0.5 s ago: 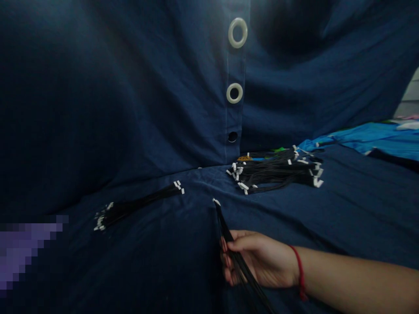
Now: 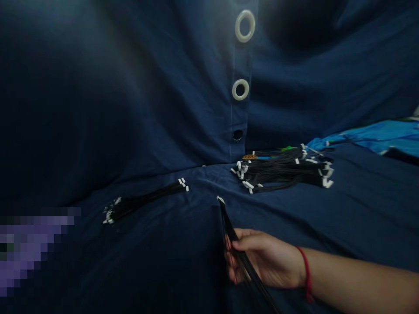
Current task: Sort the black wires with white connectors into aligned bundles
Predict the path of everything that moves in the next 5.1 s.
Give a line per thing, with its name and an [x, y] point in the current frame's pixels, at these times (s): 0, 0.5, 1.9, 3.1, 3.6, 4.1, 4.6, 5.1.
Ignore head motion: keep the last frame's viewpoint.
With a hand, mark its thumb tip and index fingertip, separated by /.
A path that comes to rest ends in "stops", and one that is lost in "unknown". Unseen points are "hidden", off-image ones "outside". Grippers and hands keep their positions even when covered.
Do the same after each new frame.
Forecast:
black wire harness with white connector: [241, 257] [251, 254] [229, 249] [214, 249] [204, 248] [208, 257] [212, 251] [218, 259]
right hand: [232, 244]/[226, 247] [235, 227]/[228, 216] [235, 266]/[246, 262] unknown

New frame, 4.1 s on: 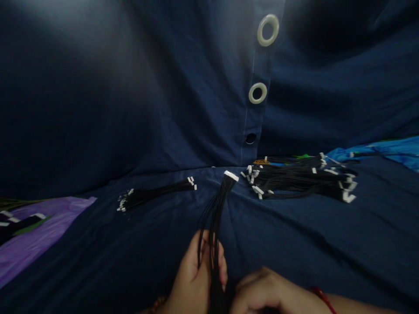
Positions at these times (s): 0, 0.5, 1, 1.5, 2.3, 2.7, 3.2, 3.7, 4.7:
black wire harness with white connector: [214, 253] [219, 248] [224, 257] [239, 270] [236, 255] [239, 254] [240, 245] [242, 242] [251, 238]
left hand: [215, 240]/[220, 256] [217, 241]/[223, 255] [232, 256]/[229, 247] [226, 261]/[224, 256] [227, 280]/[238, 268] [232, 276]/[236, 252] [229, 256]/[231, 262] [236, 266]/[247, 255] [246, 236]/[248, 233]
right hand: outside outside/[266, 311] outside [230, 283]/[256, 301] [232, 257]/[232, 269] [237, 245]/[231, 249] [246, 226]/[237, 229] [242, 228]/[234, 236] [254, 218]/[249, 232]

